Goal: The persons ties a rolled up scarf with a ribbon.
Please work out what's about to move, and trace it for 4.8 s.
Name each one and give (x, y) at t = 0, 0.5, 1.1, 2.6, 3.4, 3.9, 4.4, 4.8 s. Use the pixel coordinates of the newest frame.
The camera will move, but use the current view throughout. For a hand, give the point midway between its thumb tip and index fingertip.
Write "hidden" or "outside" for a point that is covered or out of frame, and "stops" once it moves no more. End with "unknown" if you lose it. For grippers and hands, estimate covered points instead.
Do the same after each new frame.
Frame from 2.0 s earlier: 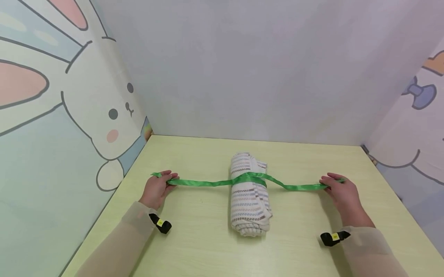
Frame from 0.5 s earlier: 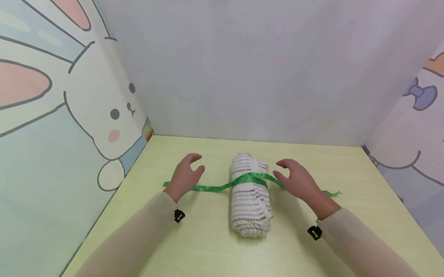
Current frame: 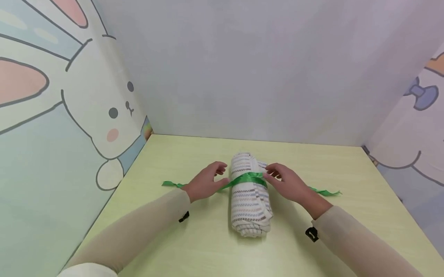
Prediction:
left hand: (228, 174) (234, 180) (232, 187) (237, 183) (228, 185) (222, 183) (207, 181) (193, 179)
right hand: (265, 173) (262, 175) (262, 177) (263, 179) (272, 186) (279, 184) (295, 177) (311, 177)

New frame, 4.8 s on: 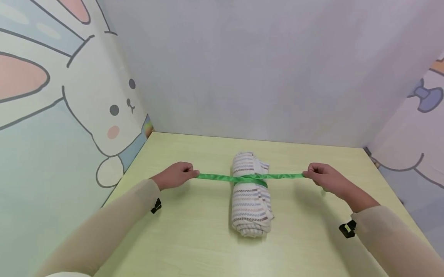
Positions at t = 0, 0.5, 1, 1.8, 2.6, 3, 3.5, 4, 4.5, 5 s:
left hand: (192, 178) (179, 179) (172, 182) (173, 189) (185, 175) (206, 176) (212, 187) (222, 195) (220, 190) (224, 182)
right hand: (312, 178) (326, 180) (328, 185) (318, 193) (307, 187) (291, 185) (276, 193) (274, 195) (271, 190) (282, 182)

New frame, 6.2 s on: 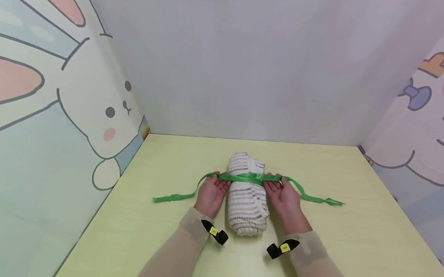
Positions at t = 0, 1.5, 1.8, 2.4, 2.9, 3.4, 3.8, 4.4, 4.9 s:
left hand: (216, 175) (226, 165) (232, 164) (246, 163) stops
right hand: (283, 176) (265, 166) (260, 165) (250, 163) (246, 162) (247, 165) (241, 164) (244, 167) (245, 169)

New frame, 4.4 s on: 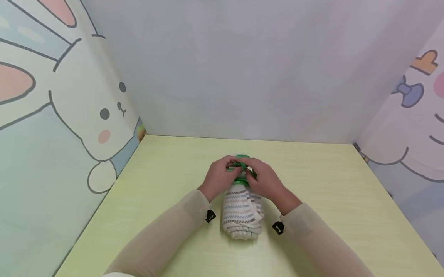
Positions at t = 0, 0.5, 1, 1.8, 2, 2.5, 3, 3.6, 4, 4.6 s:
green satin ribbon: (241, 180) (238, 179) (241, 176) (250, 168) (250, 169) (248, 174) (246, 174) (246, 180) (247, 181) (244, 182)
left hand: (242, 166) (242, 164) (242, 161) (247, 162) (247, 162) (243, 163) (239, 167) (235, 178) (227, 184) (204, 191)
right hand: (241, 167) (242, 168) (246, 172) (256, 164) (257, 164) (256, 173) (258, 172) (267, 169) (276, 174) (297, 176)

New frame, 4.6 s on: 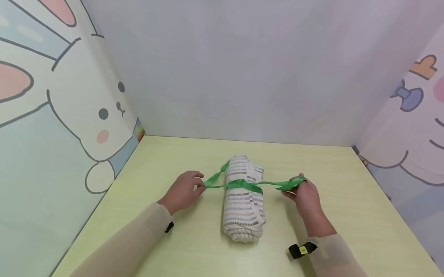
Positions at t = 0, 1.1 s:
left hand: (203, 192) (220, 189)
right hand: (297, 178) (293, 187)

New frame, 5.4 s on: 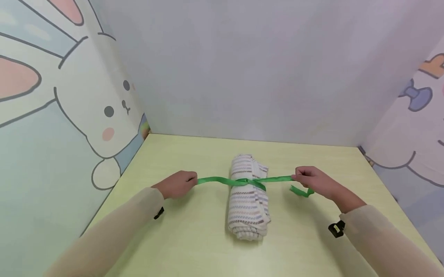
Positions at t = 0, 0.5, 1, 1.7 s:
left hand: (192, 186) (188, 185) (186, 184) (172, 181)
right hand: (300, 182) (301, 188) (299, 192) (319, 186)

